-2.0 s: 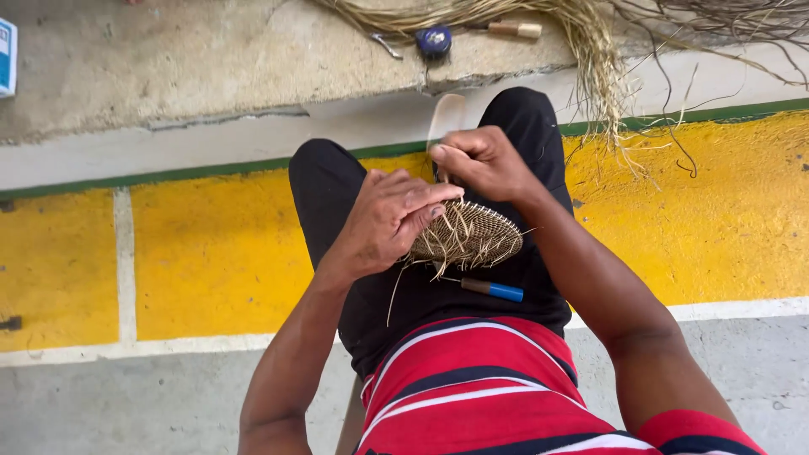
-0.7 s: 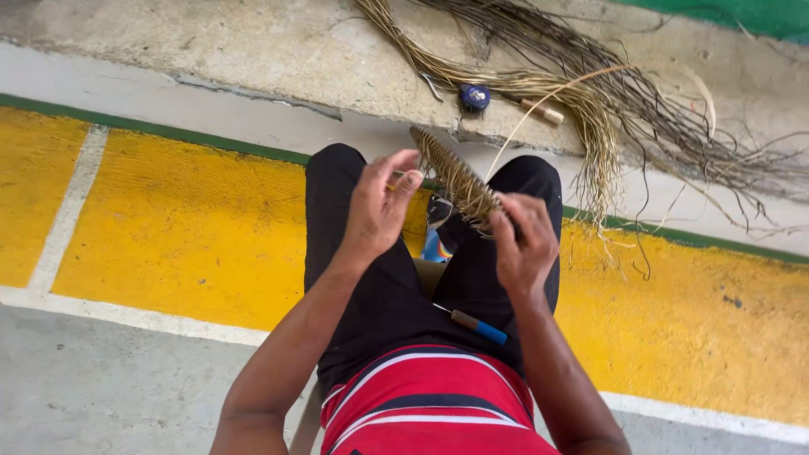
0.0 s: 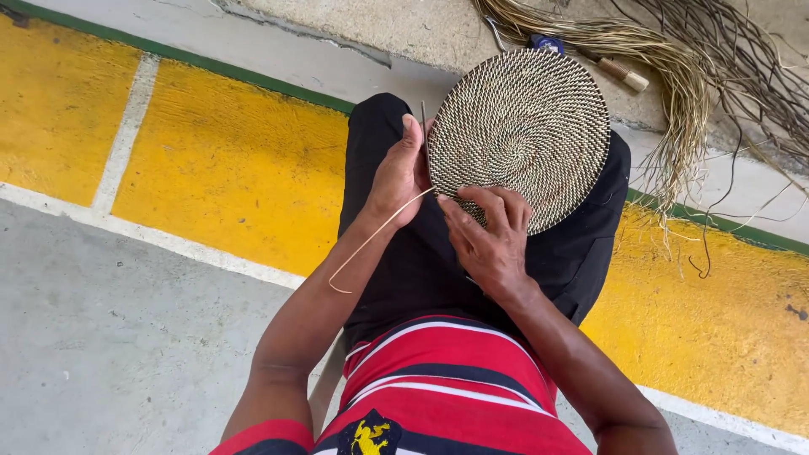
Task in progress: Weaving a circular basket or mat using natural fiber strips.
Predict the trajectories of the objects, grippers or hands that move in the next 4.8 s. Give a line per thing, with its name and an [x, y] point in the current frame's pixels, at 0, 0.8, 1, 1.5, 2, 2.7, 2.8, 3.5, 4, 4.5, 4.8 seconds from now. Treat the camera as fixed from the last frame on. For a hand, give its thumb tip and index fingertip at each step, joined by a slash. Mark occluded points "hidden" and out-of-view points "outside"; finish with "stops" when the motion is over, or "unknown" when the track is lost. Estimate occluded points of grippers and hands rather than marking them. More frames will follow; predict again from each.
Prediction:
round woven fiber mat: [518, 139] [490, 161] [475, 204] [488, 220] [491, 218] [495, 214] [491, 208] [490, 216] [495, 226] stops
thin pale fiber strip: [369, 240] [529, 283] [559, 154] [589, 92] [557, 136] [562, 94] [557, 92] [552, 105] [546, 114] [630, 135] [592, 112]
left hand: [405, 118]/[458, 111] [459, 159]/[456, 124] [450, 141]/[452, 114] [514, 181]/[502, 179] [490, 186]/[483, 168] [487, 174]/[480, 157] [493, 165]/[494, 146] [521, 173]/[525, 161] [526, 180]/[531, 179] [527, 161]/[519, 164] [529, 175]/[526, 172]
right hand: [450, 219]/[440, 201] [488, 215]/[496, 198] [524, 220]/[530, 200] [547, 211]/[562, 189] [525, 199]/[536, 193] [529, 208]/[565, 163] [537, 198]/[567, 163] [535, 188]/[551, 168] [544, 194]/[543, 181] [754, 128]/[738, 124] [579, 188]/[606, 171]

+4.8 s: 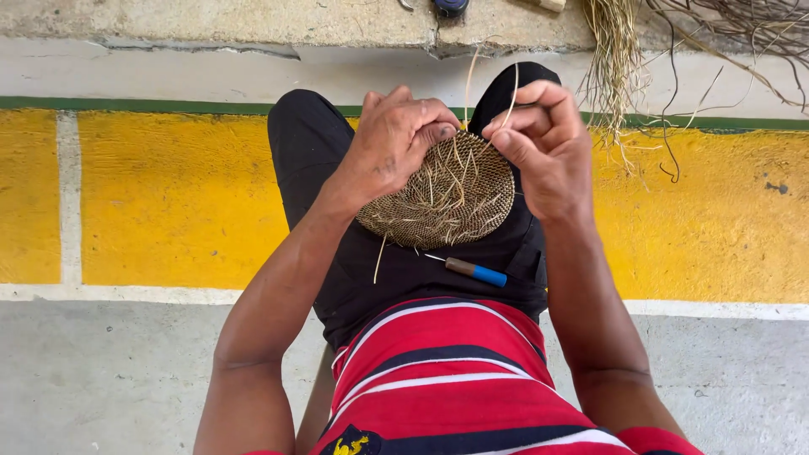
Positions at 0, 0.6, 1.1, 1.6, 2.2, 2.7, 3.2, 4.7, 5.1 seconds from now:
round woven fiber mat: [437, 191] [443, 194] [442, 195] [440, 202] [447, 207] [463, 214] [465, 216] [451, 203] [443, 207]
thin pale fiber strip: [493, 51] [512, 48] [517, 50] [525, 66] [505, 91] [526, 163] [466, 160] [508, 50] [515, 102]
left hand: [456, 133]/[456, 130] [456, 146]/[452, 139] [453, 149]/[449, 142] [452, 154]/[450, 145] [448, 172]/[449, 161] [454, 188]/[451, 180] [460, 189]/[468, 177] [451, 158]/[472, 144] [454, 159]/[474, 140]
right hand: [506, 130]/[526, 106] [516, 133]/[527, 120] [511, 138]/[529, 126] [475, 163]/[485, 156] [479, 183]/[474, 165] [464, 152]/[460, 156] [455, 115]/[465, 141] [501, 147]/[525, 112] [468, 165]/[474, 161]

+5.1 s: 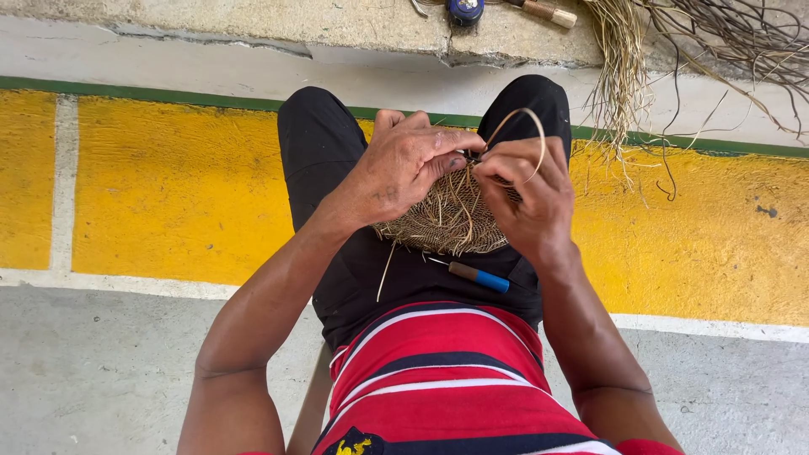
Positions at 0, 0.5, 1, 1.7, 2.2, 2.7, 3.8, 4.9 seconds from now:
round woven fiber mat: [449, 210] [461, 216] [466, 216] [459, 212] [458, 210] [457, 208] [454, 219] [452, 227]
thin pale fiber strip: [528, 111] [507, 186] [487, 165] [628, 44] [518, 96] [519, 85] [537, 121] [519, 119]
left hand: [464, 163]/[484, 145] [464, 189]/[486, 169] [465, 180]/[482, 158] [456, 170]/[467, 157] [475, 185]/[474, 159] [477, 186]/[478, 156] [469, 200]/[483, 163] [459, 209]/[449, 188]
right hand: [476, 170]/[484, 166] [477, 160]/[471, 156] [476, 123]/[472, 145] [505, 71]/[494, 80] [507, 176]/[518, 156] [507, 160]/[515, 150] [477, 189]/[479, 182] [477, 215]/[484, 203]

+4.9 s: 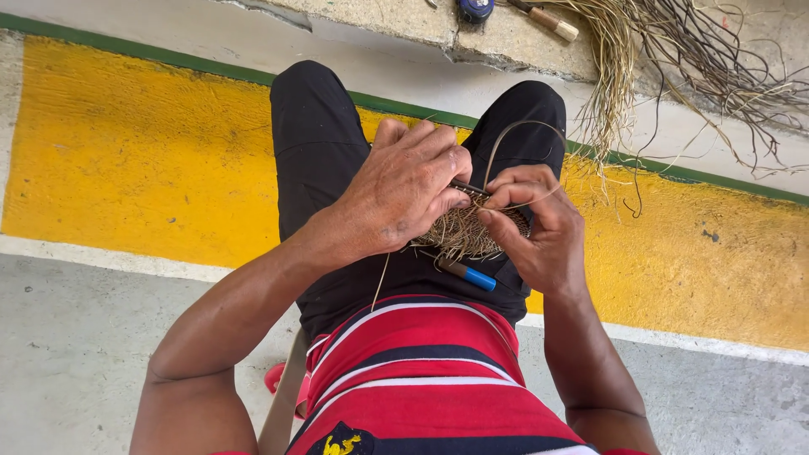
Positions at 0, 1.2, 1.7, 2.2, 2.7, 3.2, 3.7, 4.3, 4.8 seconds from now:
round woven fiber mat: [458, 222] [458, 220] [464, 229] [462, 234] [468, 225] [470, 231] [443, 213] [438, 223] [431, 209]
thin pale fiber strip: [544, 124] [538, 135] [532, 208] [495, 248] [450, 196] [421, 132] [466, 58] [425, 124] [421, 96]
left hand: [467, 205]/[461, 182] [468, 206]/[462, 181] [460, 216]/[452, 195] [453, 227]/[450, 206] [448, 210]/[456, 189] [455, 214]/[458, 200] [462, 179]/[456, 161] [441, 183]/[428, 179] [439, 166]/[438, 171]
right hand: [482, 214]/[493, 203] [482, 206]/[492, 198] [479, 183]/[462, 171] [467, 213]/[455, 204] [473, 163]/[461, 168] [437, 39]/[441, 61] [474, 154]/[459, 152] [487, 217]/[470, 202] [491, 200]/[474, 185]

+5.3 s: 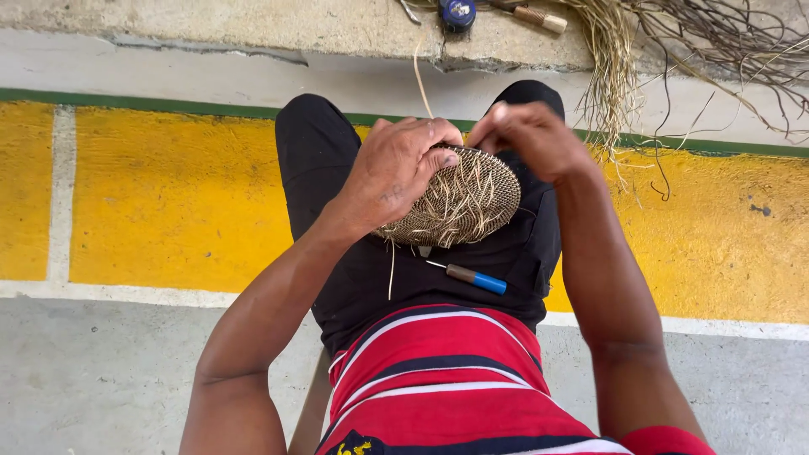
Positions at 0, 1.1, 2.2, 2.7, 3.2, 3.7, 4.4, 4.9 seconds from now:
round woven fiber mat: [450, 197] [448, 200] [459, 215] [459, 210] [453, 211] [450, 207] [446, 206] [458, 224]
thin pale fiber strip: [420, 83] [521, 80] [521, 173] [472, 119] [466, 112] [509, 104] [510, 126] [492, 195]
left hand: [460, 155]/[457, 146] [448, 152]/[476, 135] [445, 183]/[482, 152] [454, 176]/[461, 162] [451, 169]/[462, 160] [453, 167]/[467, 156] [452, 169]/[469, 146] [447, 199]/[474, 171]
right hand: [499, 109]/[479, 125] [493, 154]/[505, 140] [482, 163]/[472, 161] [469, 129]/[461, 145] [471, 79]/[471, 94] [483, 169]/[492, 138] [472, 169]/[473, 162] [474, 180]/[462, 176]

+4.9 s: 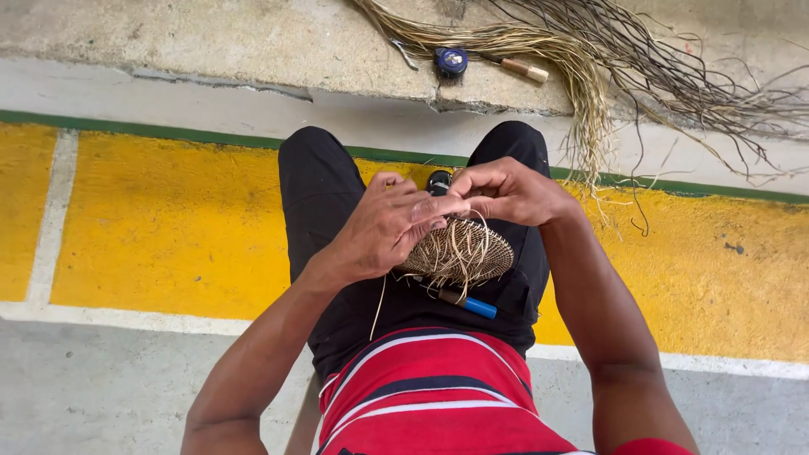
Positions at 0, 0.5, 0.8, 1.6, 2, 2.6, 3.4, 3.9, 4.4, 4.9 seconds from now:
round woven fiber mat: [451, 249] [450, 239] [460, 247] [441, 231] [436, 232] [444, 248] [450, 242] [454, 247] [439, 243] [446, 236]
thin pale fiber strip: [483, 222] [455, 170] [443, 177] [485, 143] [490, 145] [474, 212] [441, 178] [430, 184] [480, 160] [499, 164]
left hand: [441, 224]/[467, 199] [438, 213]/[439, 199] [447, 231]/[451, 218] [439, 196]/[451, 186] [437, 193]/[451, 176] [431, 225]/[462, 188] [431, 218]/[429, 205] [435, 221]/[441, 209] [441, 205]/[453, 194] [449, 209]/[465, 174]
right hand: [466, 207]/[454, 204] [456, 177]/[448, 185] [446, 129]/[461, 152] [474, 197]/[479, 176] [467, 188]/[480, 178] [473, 200]/[465, 194] [441, 188]/[440, 204] [439, 124]/[451, 145] [489, 226]/[488, 217] [478, 210]/[487, 199]

